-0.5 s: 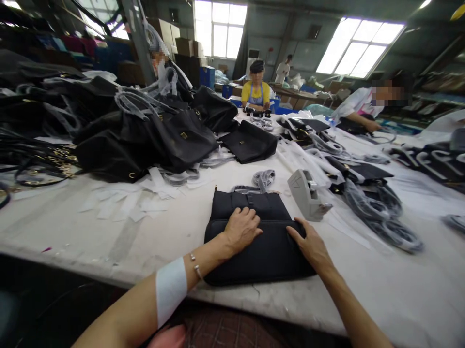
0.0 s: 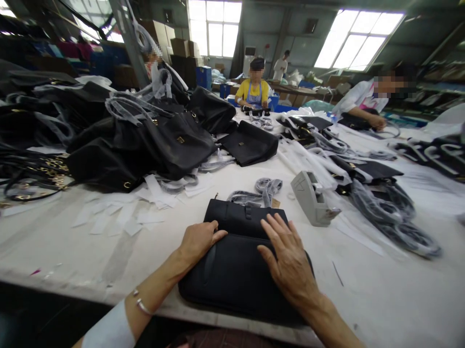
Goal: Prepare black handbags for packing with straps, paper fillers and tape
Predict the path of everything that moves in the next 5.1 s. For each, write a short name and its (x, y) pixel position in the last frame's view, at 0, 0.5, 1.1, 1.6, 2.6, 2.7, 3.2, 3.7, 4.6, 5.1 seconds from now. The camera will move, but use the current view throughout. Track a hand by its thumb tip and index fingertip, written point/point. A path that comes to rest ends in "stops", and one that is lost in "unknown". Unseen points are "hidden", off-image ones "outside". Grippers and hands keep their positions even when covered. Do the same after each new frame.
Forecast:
black handbag: (246, 261) (246, 253) (246, 249) (247, 246) (248, 250) (247, 250) (245, 242) (248, 236) (246, 251) (244, 224)
coiled strap in plastic wrap: (268, 187) (268, 187) (268, 187) (251, 171) (245, 177) stops
left hand: (224, 233)/(216, 235) (242, 193)/(243, 187) (237, 178)/(240, 173) (236, 174)/(239, 167) (251, 201)/(254, 202) (250, 203)/(253, 205) (243, 199)/(245, 201) (237, 204)/(237, 204) (239, 206)/(238, 208) (233, 206)/(235, 207)
right hand: (262, 247)/(263, 225) (243, 249)/(238, 227) (244, 250)/(240, 226) (243, 249)/(239, 226) (243, 248)/(240, 226) (244, 248)/(240, 225) (244, 249)/(243, 224) (244, 251)/(243, 225) (245, 249)/(242, 228) (239, 240)/(235, 230)

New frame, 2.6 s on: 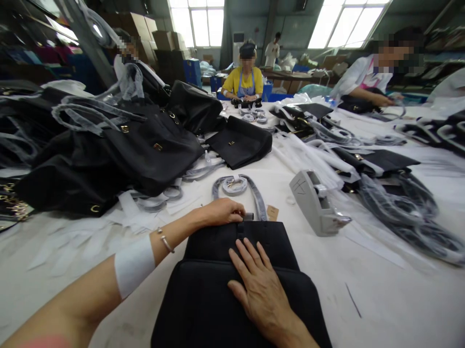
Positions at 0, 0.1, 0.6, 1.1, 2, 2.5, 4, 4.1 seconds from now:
black handbag: (240, 285) (239, 283) (233, 270) (235, 261) (233, 283) (233, 243) (242, 296) (240, 298)
left hand: (242, 217)/(246, 216) (242, 219)/(246, 220) (233, 214)/(237, 214) (226, 221)/(227, 220) (228, 226)/(228, 226) (222, 223)/(224, 224) (214, 254)/(218, 230) (214, 253)/(218, 229)
right hand: (235, 280)/(229, 252) (235, 280)/(230, 251) (234, 286)/(232, 251) (233, 291)/(232, 252) (235, 287)/(231, 257) (231, 265)/(226, 252) (242, 280)/(239, 250) (252, 277)/(250, 245)

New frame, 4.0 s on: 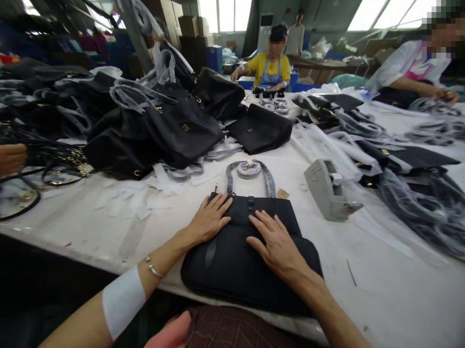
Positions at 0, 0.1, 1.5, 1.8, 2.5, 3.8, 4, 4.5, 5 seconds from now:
black handbag: (248, 251) (248, 251) (238, 229) (246, 231) (239, 218) (232, 256) stops
white paper filler roll: hidden hidden hidden hidden hidden (302, 283) (283, 228) (269, 194) (271, 217)
right hand: (251, 235)/(251, 215) (260, 234)/(261, 211) (295, 227)/(300, 224) (303, 233)/(313, 224) outside outside/(366, 304) (344, 277)/(336, 259) (331, 205)/(343, 197) (227, 219)/(225, 191)

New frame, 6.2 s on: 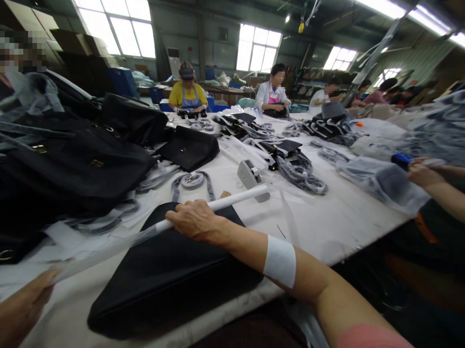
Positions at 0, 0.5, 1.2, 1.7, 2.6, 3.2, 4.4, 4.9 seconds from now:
black handbag: (178, 276) (178, 276) (178, 276) (182, 257) (192, 259) (189, 263) (191, 239) (186, 238)
white paper filler roll: (214, 205) (212, 216) (200, 223) (198, 245) hidden hidden hidden hidden
translucent wrapping strip: hidden (39, 310) hidden hidden hidden hidden outside outside
right hand: (172, 226)/(173, 220) (179, 233)/(180, 226) (215, 228)/(211, 218) (249, 234)/(253, 229) (241, 232)/(245, 224) (263, 250)/(243, 241) (235, 218)/(248, 233) (201, 223)/(196, 208)

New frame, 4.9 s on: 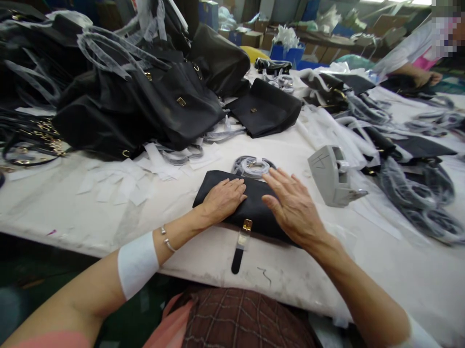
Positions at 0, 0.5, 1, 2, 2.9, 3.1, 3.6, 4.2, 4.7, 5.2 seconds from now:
black handbag: (251, 206) (250, 203) (251, 204) (252, 201) (253, 192) (248, 195) stops
translucent wrapping strip: (162, 264) (162, 264) (162, 264) (162, 264) (162, 264) (329, 246) (332, 223) (335, 223) (328, 217) (338, 222)
left hand: (245, 195)/(246, 186) (231, 255)/(242, 256) (243, 256)/(242, 255) (253, 211)/(253, 212) (253, 200)/(252, 194) stops
right hand: (265, 197)/(262, 178) (251, 204)/(248, 189) (251, 203)/(248, 188) (255, 198)/(252, 185) (263, 219)/(256, 210) (324, 236)/(317, 233) (332, 212)/(324, 216) (326, 219)/(334, 213) (325, 208)/(320, 207) (334, 221)/(339, 214)

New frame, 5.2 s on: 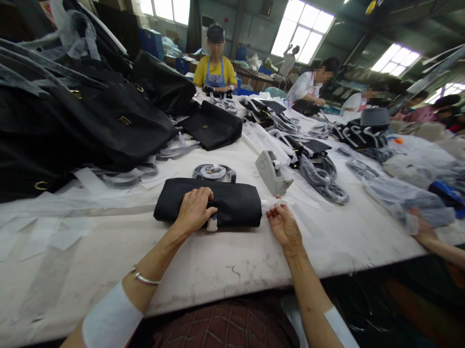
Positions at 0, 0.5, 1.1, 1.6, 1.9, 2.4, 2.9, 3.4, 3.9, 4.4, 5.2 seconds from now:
black handbag: (209, 203) (209, 203) (209, 204) (211, 205) (211, 205) (212, 204) (212, 203) (214, 205) (213, 206) (213, 204) (222, 207)
translucent wrapping strip: (275, 205) (277, 222) (272, 206) (251, 216) (233, 217) (230, 225) (231, 210) (233, 212) (239, 214) (230, 213) (225, 214)
left hand: (213, 208)/(211, 201) (213, 208)/(211, 201) (214, 208)/(212, 201) (215, 209)/(211, 201) (212, 204)/(211, 200) (215, 208)/(211, 200) (216, 209)/(211, 200) (212, 204)/(211, 202) (213, 204)/(197, 214) (187, 210)/(193, 210) (171, 213)/(170, 213)
right hand: (276, 207)/(279, 201) (273, 204)/(277, 202) (283, 198)/(283, 199) (242, 213)/(245, 205) (209, 226)/(202, 217) (251, 227)/(248, 217) (228, 217)/(225, 218) (212, 212)/(211, 212) (213, 211)/(209, 215) (217, 211)/(213, 209) (208, 238)/(201, 215)

